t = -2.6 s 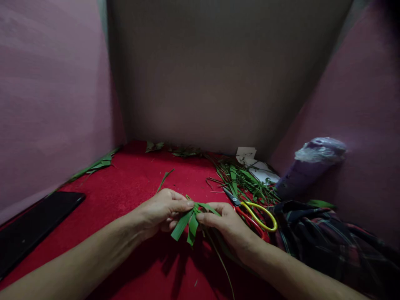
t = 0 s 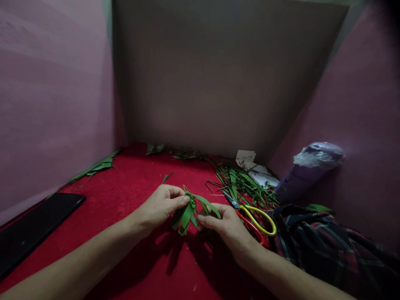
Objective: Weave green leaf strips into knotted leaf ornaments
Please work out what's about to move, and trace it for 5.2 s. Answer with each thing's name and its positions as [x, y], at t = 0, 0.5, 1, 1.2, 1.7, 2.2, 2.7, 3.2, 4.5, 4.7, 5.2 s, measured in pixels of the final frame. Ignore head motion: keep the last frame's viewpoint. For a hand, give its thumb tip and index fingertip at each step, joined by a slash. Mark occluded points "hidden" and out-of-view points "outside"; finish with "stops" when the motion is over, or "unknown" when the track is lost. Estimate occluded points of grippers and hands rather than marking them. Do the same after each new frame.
green woven leaf ornament: [189, 209] [191, 211] [191, 214] [192, 214] [194, 221] [194, 226] [196, 225] [194, 223] [196, 228] [196, 226] [189, 212]
left hand: [195, 198]/[187, 209] [196, 200]/[188, 211] [197, 204]/[190, 213] [197, 205]/[190, 214] [201, 213]/[190, 222] [201, 222]/[188, 230] [203, 217]/[189, 226] [201, 213]/[189, 221] [204, 221]/[192, 229] [205, 217]/[193, 226] [195, 202]/[184, 209]
right hand: [195, 216]/[200, 223] [197, 216]/[200, 225] [196, 217]/[200, 227] [195, 218]/[199, 227] [212, 190]/[199, 205] [197, 215]/[203, 222] [199, 208]/[204, 220] [198, 208]/[205, 220] [198, 212]/[203, 219] [198, 210]/[205, 217] [199, 213]/[203, 209]

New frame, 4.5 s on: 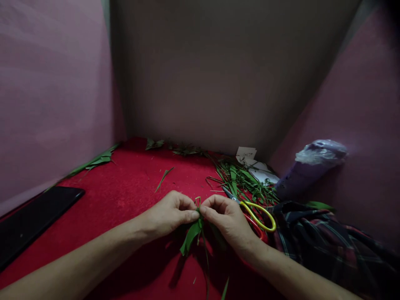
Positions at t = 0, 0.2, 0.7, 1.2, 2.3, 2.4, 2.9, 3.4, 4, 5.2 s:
green woven leaf ornament: [196, 223] [197, 221] [190, 207] [190, 210] [193, 216] [193, 216] [193, 215] [192, 211] [192, 210] [195, 218]
left hand: [205, 216]/[193, 224] [206, 212]/[193, 221] [196, 197]/[185, 205] [197, 203]/[187, 211] [197, 213]/[187, 218] [197, 213]/[187, 218] [199, 210]/[189, 216] [199, 203]/[186, 210] [196, 203]/[185, 211] [199, 213]/[201, 225]
right hand: [199, 207]/[204, 214] [199, 205]/[205, 213] [199, 208]/[204, 205] [198, 214]/[201, 207] [205, 209]/[201, 215] [206, 208]/[202, 214] [207, 205]/[201, 208] [200, 211]/[201, 210] [200, 208]/[203, 220] [198, 211]/[202, 225]

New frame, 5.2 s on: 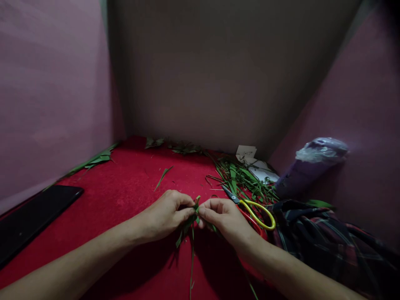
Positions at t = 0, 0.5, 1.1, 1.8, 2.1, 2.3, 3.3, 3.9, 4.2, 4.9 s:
left hand: [198, 212]/[200, 223] [198, 219]/[191, 225] [198, 213]/[188, 219] [201, 214]/[190, 221] [201, 216]/[188, 223] [201, 211]/[189, 219] [195, 213]/[192, 223] [196, 220]/[192, 225] [197, 220]/[192, 224] [197, 223]/[192, 228]
right hand: [197, 210]/[201, 223] [199, 213]/[203, 221] [204, 205]/[203, 205] [203, 208]/[201, 211] [203, 209]/[198, 212] [200, 205]/[199, 214] [196, 212]/[203, 217] [202, 217]/[203, 221] stops

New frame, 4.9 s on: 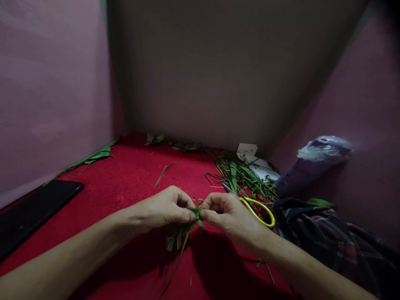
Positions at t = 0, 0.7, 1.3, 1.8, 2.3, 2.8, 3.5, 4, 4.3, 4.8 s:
green woven leaf ornament: [194, 217] [193, 214] [193, 216] [195, 212] [190, 204] [190, 205] stops
left hand: [196, 220]/[191, 224] [196, 218]/[190, 220] [198, 221]/[193, 223] [199, 213]/[191, 217] [193, 204]/[185, 207] [193, 205]/[186, 208] [197, 208]/[188, 213] [197, 207]/[187, 213] [199, 210]/[188, 218] [201, 209]/[186, 215]
right hand: [201, 213]/[204, 218] [200, 211]/[203, 217] [199, 213]/[203, 218] [201, 208]/[206, 216] [213, 211]/[219, 213] [208, 206]/[211, 204] [202, 200]/[204, 206] [200, 204]/[196, 207] [200, 201]/[202, 204] [202, 205]/[199, 202]

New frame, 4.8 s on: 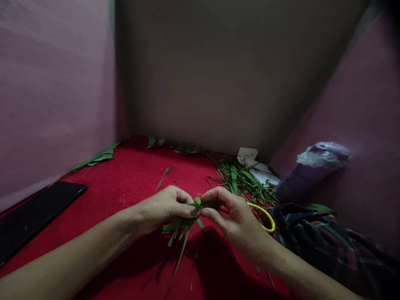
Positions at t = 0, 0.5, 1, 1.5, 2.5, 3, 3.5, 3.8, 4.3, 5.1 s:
left hand: [202, 212]/[188, 219] [201, 211]/[190, 217] [202, 216]/[190, 221] [203, 212]/[191, 217] [203, 218]/[194, 221] [197, 220]/[194, 223] [198, 217]/[194, 220] [198, 219]/[194, 221] [198, 218]/[194, 221] [200, 215]/[193, 219]

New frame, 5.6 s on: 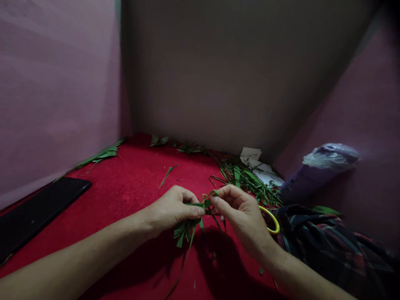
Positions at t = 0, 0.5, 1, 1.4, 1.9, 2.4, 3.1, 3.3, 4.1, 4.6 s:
green woven leaf ornament: [202, 210] [202, 210] [202, 215] [202, 217] [204, 208] [204, 206] [204, 209] [203, 207] [201, 199] [200, 197]
left hand: [207, 212]/[197, 216] [206, 214]/[197, 217] [202, 221]/[198, 224] [202, 225]/[196, 229] [208, 213]/[202, 216] [211, 210]/[203, 218] [203, 215]/[202, 217] [202, 213]/[201, 214] [206, 202]/[201, 195] [205, 199]/[200, 190]
right hand: [212, 197]/[217, 202] [211, 197]/[213, 190] [210, 197]/[206, 197] [207, 200]/[202, 206] [208, 198]/[204, 203] [207, 201]/[209, 209] [215, 204]/[205, 205] [215, 205]/[204, 206] [217, 193]/[216, 201] [207, 202]/[211, 208]

